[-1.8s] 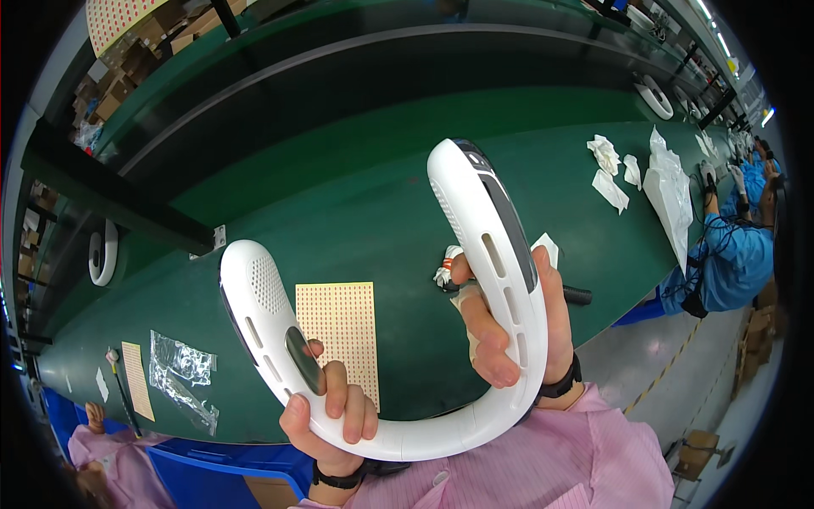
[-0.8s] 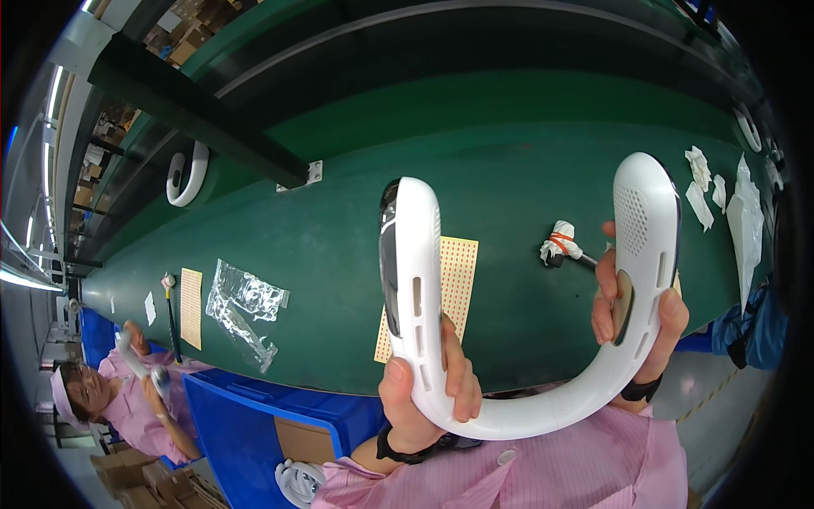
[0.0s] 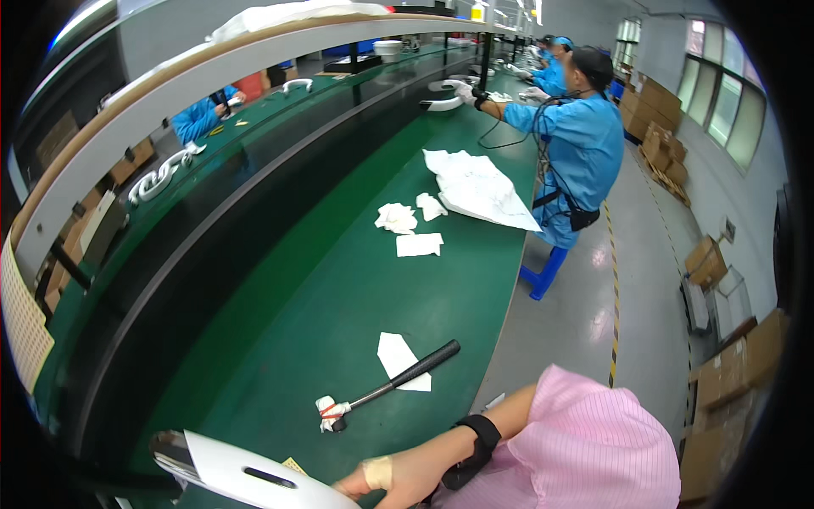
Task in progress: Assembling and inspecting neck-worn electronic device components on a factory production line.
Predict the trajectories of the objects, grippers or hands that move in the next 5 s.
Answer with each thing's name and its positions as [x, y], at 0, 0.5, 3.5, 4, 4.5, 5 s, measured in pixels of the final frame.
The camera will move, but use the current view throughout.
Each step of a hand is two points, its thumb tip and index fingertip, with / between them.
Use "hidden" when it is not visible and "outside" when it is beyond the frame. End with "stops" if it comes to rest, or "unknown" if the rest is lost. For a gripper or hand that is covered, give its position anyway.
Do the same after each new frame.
white U-shaped neck fan: [261, 481] [199, 319] [282, 254] stops
white U-shaped neck fan: hidden hidden hidden outside [343, 492] [353, 465]
right hand: outside [230, 331]/[208, 328] [410, 286]/[417, 298] [318, 435]/[287, 415] [315, 393]/[307, 381] [320, 378]/[315, 378]

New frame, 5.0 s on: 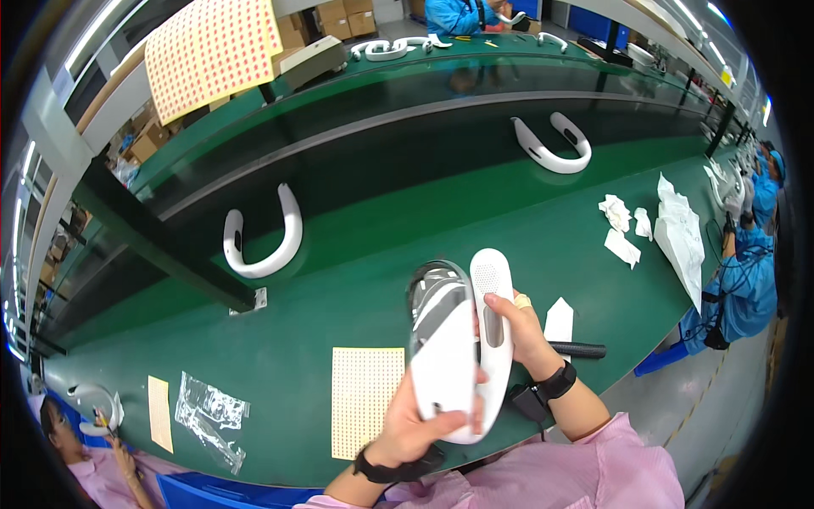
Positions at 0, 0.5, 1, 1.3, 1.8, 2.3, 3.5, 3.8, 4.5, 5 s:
white U-shaped neck fan: [460, 394] [530, 390] [540, 410] [453, 416] [424, 413] [418, 412] [415, 380] [399, 382] [352, 442] [380, 413]
left hand: [464, 417]/[454, 353] [567, 429]/[549, 347] [577, 441]/[563, 357] [386, 364]/[419, 326] [312, 350]/[365, 325] [311, 367]/[362, 330] [370, 392]/[335, 340] [338, 350]/[348, 330] [362, 330]/[386, 331] [295, 403]/[287, 373]
right hand: [484, 298]/[473, 295] [508, 293]/[481, 288] [506, 291]/[470, 282] [522, 293]/[496, 277] [512, 346]/[486, 263] [488, 350]/[484, 271] [474, 348]/[487, 279] [451, 451]/[416, 364] [382, 504]/[342, 444] [508, 401]/[500, 368]

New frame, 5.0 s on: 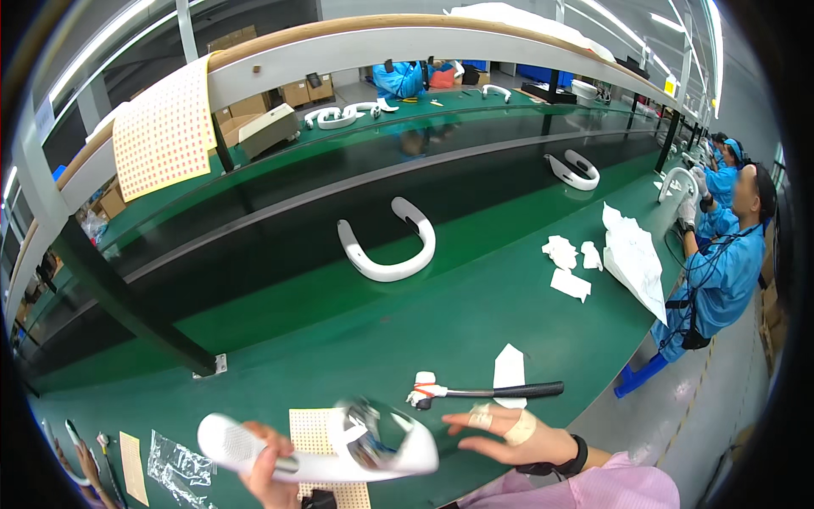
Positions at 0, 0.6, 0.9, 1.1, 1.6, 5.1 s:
white U-shaped neck fan: [343, 461] [327, 447] [331, 454] [322, 450] [307, 451] hidden
small hammer with cloth-wrapped head: [483, 392] [474, 402] [454, 446] [438, 452] [421, 457] [422, 434]
left hand: [261, 450]/[254, 424] [273, 458]/[250, 445] [279, 464]/[241, 443] [275, 472]/[235, 463] [265, 474]/[227, 462] unknown
right hand: [468, 444]/[453, 413] [502, 414]/[503, 398] [484, 452]/[482, 438] [464, 468]/[465, 453] [447, 472]/[449, 458] [443, 459]/[434, 444]

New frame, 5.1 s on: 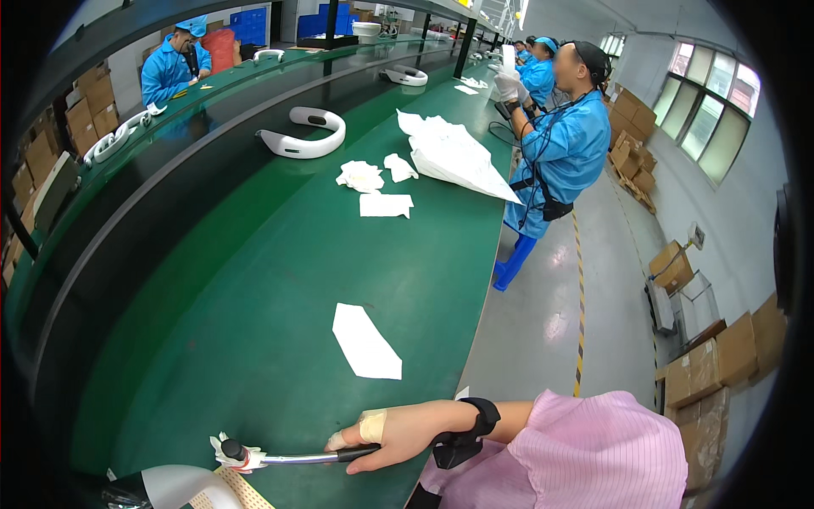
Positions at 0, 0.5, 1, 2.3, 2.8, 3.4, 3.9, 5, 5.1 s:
white U-shaped neck fan: hidden hidden [194, 426] [281, 454] [274, 460] [238, 438] [217, 453] [207, 484] [206, 483]
small hammer with cloth-wrapped head: [305, 458] [304, 460] [298, 455] [273, 441] [272, 440] [306, 442] [319, 422] [407, 379] [407, 383]
right hand: [350, 470]/[331, 456] [351, 470]/[331, 459] [342, 465]/[322, 454] [342, 460]/[321, 440] [341, 458]/[323, 438] [340, 459]/[324, 445] [368, 443]/[348, 429] [436, 402]/[425, 377] [437, 408]/[426, 384]

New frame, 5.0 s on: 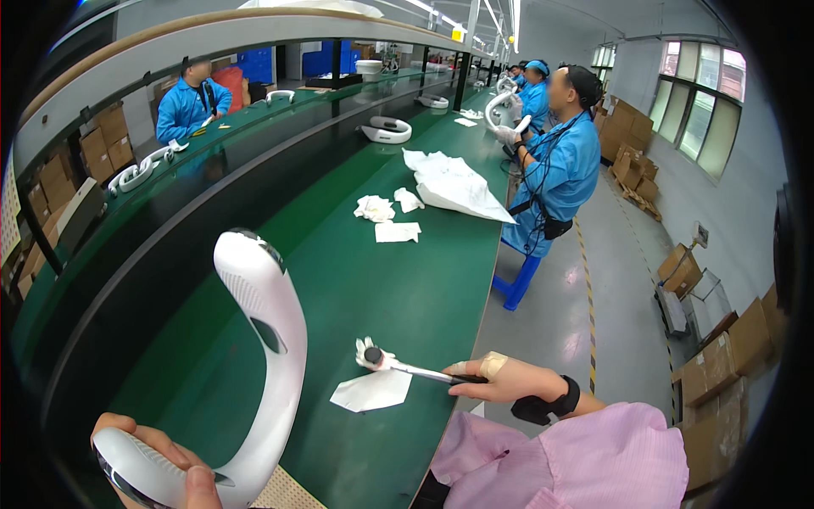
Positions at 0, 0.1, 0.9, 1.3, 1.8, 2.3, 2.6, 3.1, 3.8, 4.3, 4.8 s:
white U-shaped neck fan: [270, 426] [271, 423] [330, 413] [332, 409] [337, 398] [329, 377] [327, 373] [320, 380] [334, 377] [342, 388] [340, 389]
small hammer with cloth-wrapped head: [426, 373] [426, 378] [428, 403] [426, 410] [421, 412] [428, 386] [430, 393] [438, 384] [425, 389] [417, 386] [396, 390]
left hand: [198, 461]/[126, 411] [203, 463]/[129, 412] [300, 424]/[239, 393] [317, 421]/[261, 388] [319, 416]/[252, 354] [337, 400]/[274, 354] [353, 396]/[276, 335] [360, 399]/[283, 338] [363, 401]/[283, 342] [330, 408]/[291, 377] [322, 448]/[303, 414]
right hand: [452, 390]/[442, 372] [453, 397]/[443, 380] [465, 415]/[445, 396] [463, 419]/[440, 402] [461, 421]/[439, 404] [461, 410]/[435, 382] [460, 410]/[432, 388] [453, 400]/[422, 375] [443, 406]/[412, 382] [454, 408]/[427, 383] [439, 406]/[407, 384]

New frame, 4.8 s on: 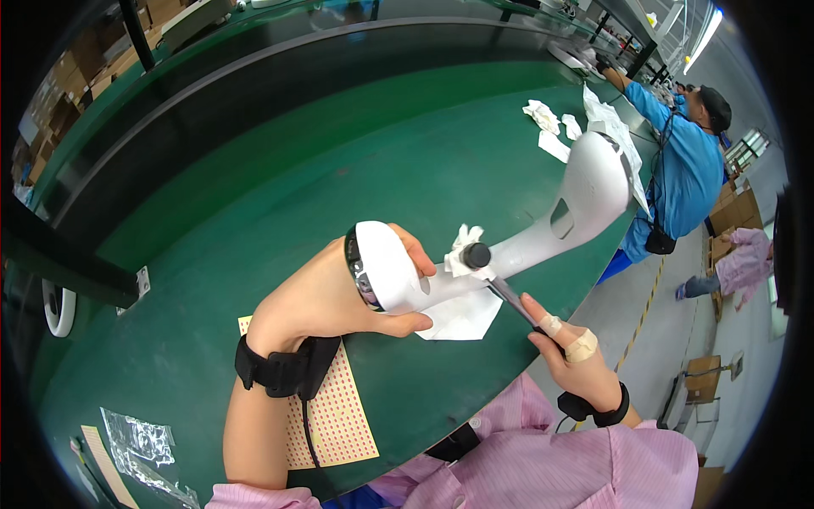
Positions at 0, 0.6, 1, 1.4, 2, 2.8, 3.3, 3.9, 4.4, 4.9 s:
white U-shaped neck fan: [490, 263] [491, 268] [489, 272] [361, 301] [228, 402] [200, 390] [350, 202] [447, 191] [490, 183] [375, 158]
small hammer with cloth-wrapped head: [511, 298] [542, 314] [636, 290] [495, 212] [499, 231] [499, 231] [499, 231] [499, 231] hidden hidden
left hand: [422, 325]/[425, 274] [425, 327]/[427, 280] [424, 259]/[409, 208] [216, 209]/[254, 173] [240, 231]/[288, 209] [299, 177]/[381, 182] [86, 179]/[138, 158] unknown
right hand: [537, 338]/[531, 297] [559, 359]/[561, 317] [596, 344]/[624, 297] [526, 261]/[525, 216] outside/[157, 408] outside/[150, 443] [375, 52]/outside [344, 58]/[364, 20] outside/[413, 4] [379, 70]/[368, 55]

